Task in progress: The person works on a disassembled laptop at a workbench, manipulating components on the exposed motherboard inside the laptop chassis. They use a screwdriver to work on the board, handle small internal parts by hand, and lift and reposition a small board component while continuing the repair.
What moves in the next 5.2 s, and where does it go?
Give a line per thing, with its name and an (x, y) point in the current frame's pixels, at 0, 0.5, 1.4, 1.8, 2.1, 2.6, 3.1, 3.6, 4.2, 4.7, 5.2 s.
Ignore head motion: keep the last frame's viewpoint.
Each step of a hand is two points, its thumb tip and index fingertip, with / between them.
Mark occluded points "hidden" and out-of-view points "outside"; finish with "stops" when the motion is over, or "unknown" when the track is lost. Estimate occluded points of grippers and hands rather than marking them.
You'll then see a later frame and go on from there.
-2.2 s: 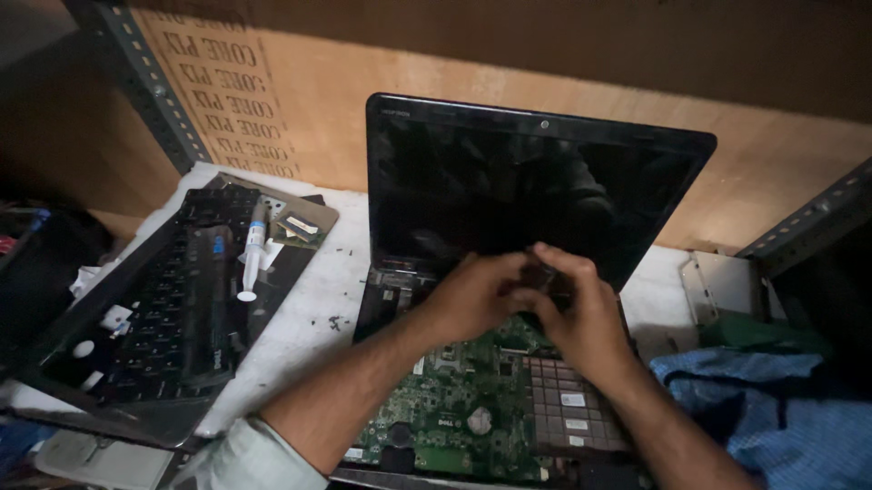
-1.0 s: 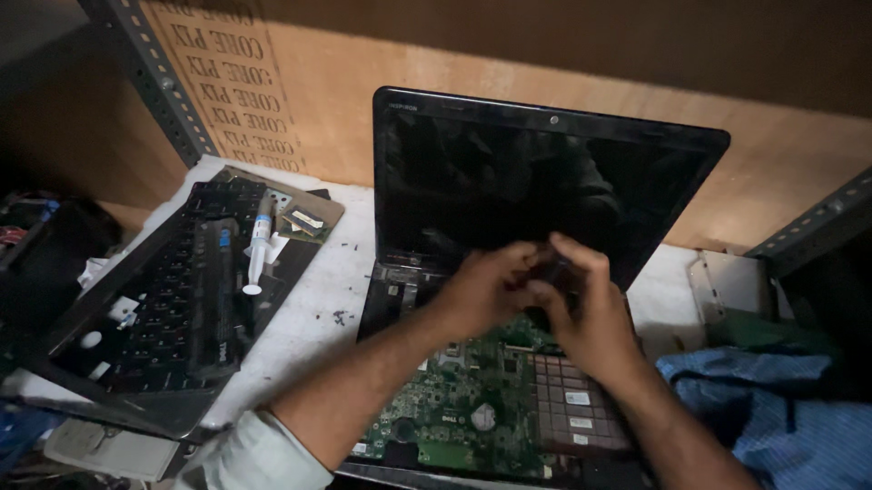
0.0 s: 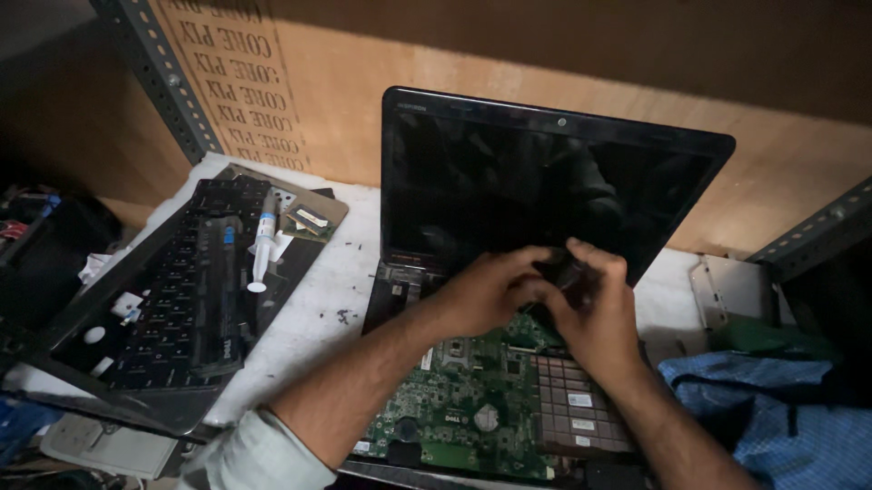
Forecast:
dark green screwdriver with blue band: (560, 275) (572, 280) (619, 265) (614, 267) (612, 267) (609, 269) (614, 277) (608, 283) (618, 284) (621, 284) (589, 298)
left hand: (546, 289)/(558, 252) (364, 288)/(370, 275) (336, 300)/(341, 294) (338, 273)/(336, 274) (327, 285)/(335, 274) (347, 275)/(330, 277) (496, 265)/(506, 263) (512, 308)/(526, 306) (515, 307)/(526, 311) (516, 296)/(520, 315) (514, 297)/(530, 308)
right hand: (542, 286)/(580, 241) (543, 286)/(584, 240) (591, 270)/(644, 224) (588, 271)/(639, 224) (584, 275)/(636, 226) (581, 281)/(629, 227) (587, 283)/(651, 235) (580, 289)/(641, 242) (591, 289)/(658, 245) (592, 289)/(660, 246) (566, 312)/(623, 264)

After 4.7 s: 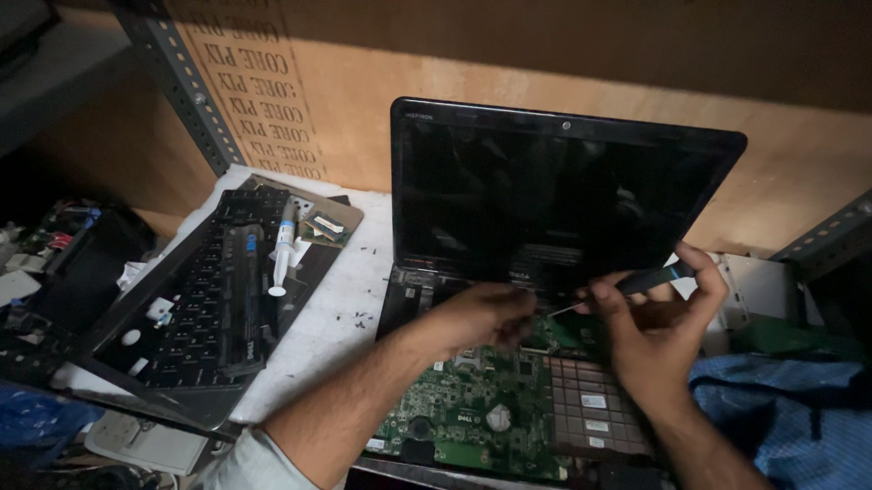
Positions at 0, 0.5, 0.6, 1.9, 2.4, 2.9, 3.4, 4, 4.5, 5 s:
dark green screwdriver with blue band: (632, 284) (600, 299) (598, 299) (642, 282) (643, 284) (644, 287) (602, 296) (584, 299) (570, 304) (573, 301)
left hand: (529, 298)/(533, 317) (526, 299)/(544, 310) (526, 299)/(544, 310) (533, 301)/(542, 309) (530, 292)/(543, 303) (539, 307)/(549, 320) (526, 290)/(534, 297) (525, 291)/(530, 301) stops
right hand: (604, 290)/(672, 246) (578, 313)/(634, 264) (574, 314)/(626, 264) (616, 283)/(689, 244) (623, 280)/(697, 245) (617, 286)/(693, 250) (581, 316)/(615, 249) (573, 322)/(590, 256) (573, 333)/(568, 266) (573, 329)/(577, 266)

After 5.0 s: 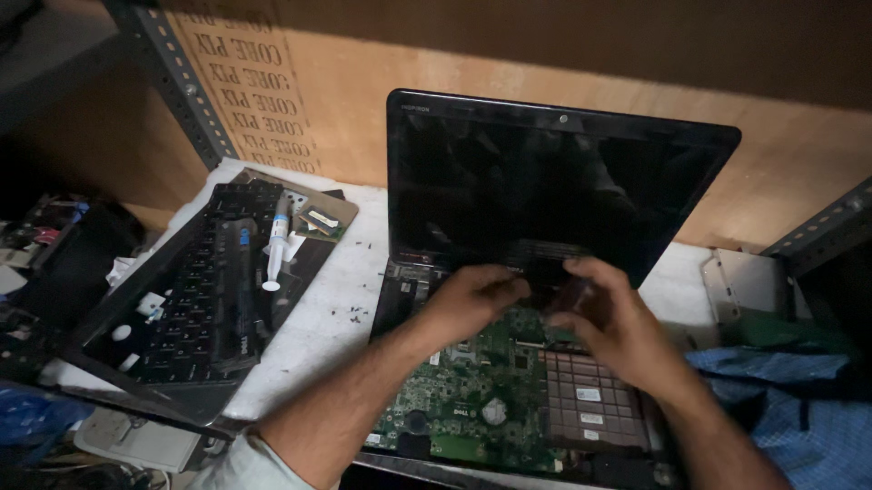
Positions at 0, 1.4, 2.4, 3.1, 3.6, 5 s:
dark green screwdriver with blue band: (568, 295) (575, 288) (579, 292) (589, 285) (597, 282) (582, 296)
left hand: (520, 286)/(525, 298) (522, 291)/(523, 297) (517, 298)/(520, 301) (348, 270)/(359, 265) (358, 270)/(357, 265) (351, 291)/(330, 287)
right hand: (568, 323)/(572, 260) (571, 318)/(586, 251) (562, 320)/(585, 250) (575, 310)/(596, 240) (586, 309)/(619, 243) (555, 315)/(600, 243)

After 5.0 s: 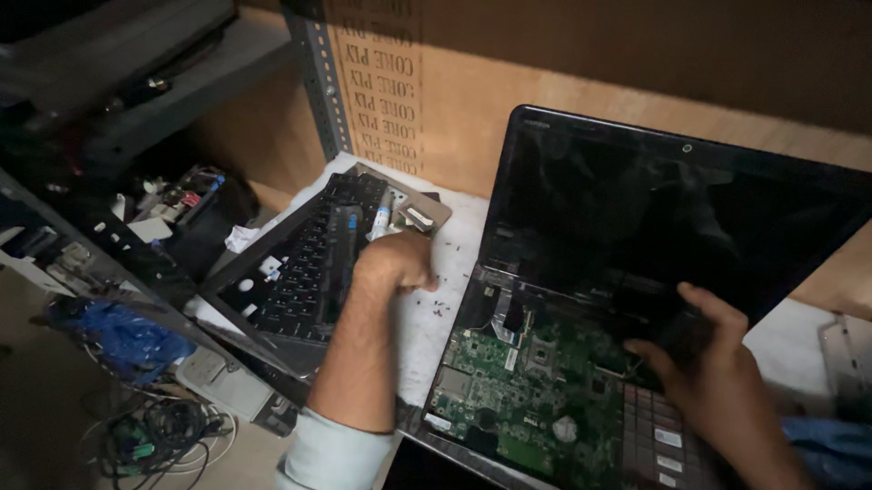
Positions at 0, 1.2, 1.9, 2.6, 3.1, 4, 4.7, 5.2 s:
dark green screwdriver with blue band: (673, 335) (675, 331) (677, 329) (714, 324) (701, 332) (717, 341) (715, 338) (715, 358)
left hand: (430, 289)/(412, 282) (437, 305)/(433, 289) (443, 282)/(421, 285) (469, 200)/(482, 208) (515, 233)/(510, 246) (589, 313)/(598, 313) (587, 304)/(595, 300) (574, 291)/(584, 299)
right hand: (638, 349)/(702, 282) (648, 349)/(697, 273) (653, 348)/(701, 274) (682, 338)/(750, 281) (665, 342)/(748, 302) (694, 337)/(774, 355) (698, 337)/(778, 347) (681, 375)/(741, 314)

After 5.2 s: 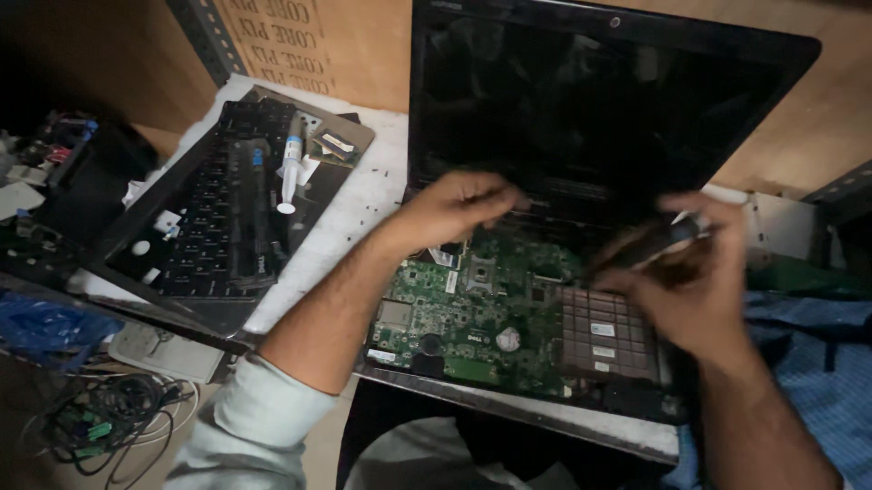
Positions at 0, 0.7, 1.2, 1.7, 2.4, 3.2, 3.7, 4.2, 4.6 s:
dark green screwdriver with blue band: (643, 250) (558, 321) hidden hidden (563, 357) (561, 348) (561, 342) (561, 335) (557, 320)
left hand: (510, 204)/(521, 211) (515, 219)/(522, 223) (522, 289)/(534, 277) (564, 387)/(561, 317) (551, 381)/(553, 361) (568, 383)/(561, 330) (549, 368)/(553, 317) (550, 365)/(545, 343) (547, 356)/(547, 319)
right hand: (612, 271)/(667, 204) (547, 359)/(542, 305) (547, 378)/(543, 328) (586, 394)/(573, 362) (581, 385)/(558, 337) (563, 371)/(542, 327) (572, 368)/(554, 321) (570, 361)/(551, 321) (556, 350)/(541, 297)

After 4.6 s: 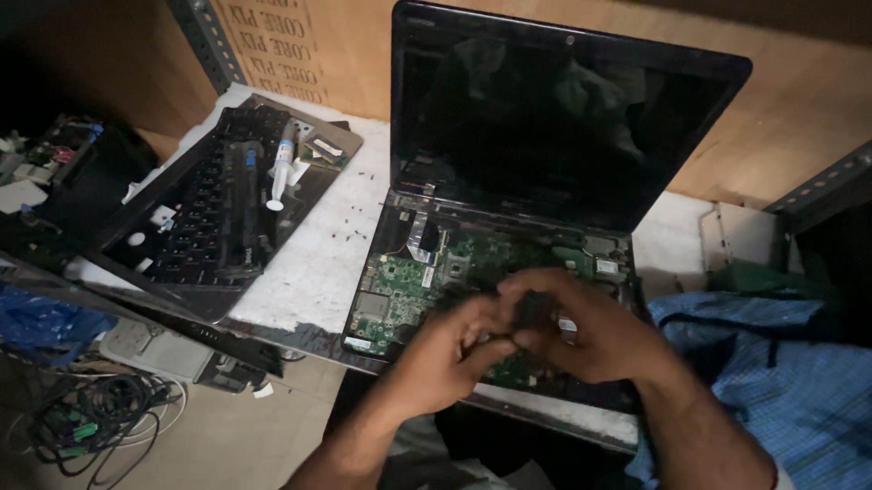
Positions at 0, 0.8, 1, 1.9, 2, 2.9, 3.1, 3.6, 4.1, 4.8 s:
dark green screwdriver with blue band: (525, 313) hidden hidden (559, 271) (556, 271) (612, 248) (613, 249) (602, 253) (598, 257) (576, 264)
left hand: (515, 348)/(516, 313) (521, 362)/(508, 296) (519, 352)/(509, 303) (440, 264)/(472, 256) (443, 260)/(485, 252) (502, 300)/(506, 283) (505, 295)/(506, 288) (502, 300)/(495, 295) (492, 298)/(484, 290) (416, 293)/(407, 263)
right hand: (524, 342)/(509, 291) (518, 366)/(508, 332) (535, 358)/(509, 336) (547, 282)/(584, 236) (542, 282)/(577, 238) (601, 245)/(657, 219) (608, 247)/(662, 225) (592, 248)/(644, 230) (595, 248)/(644, 231) (557, 275)/(610, 208)

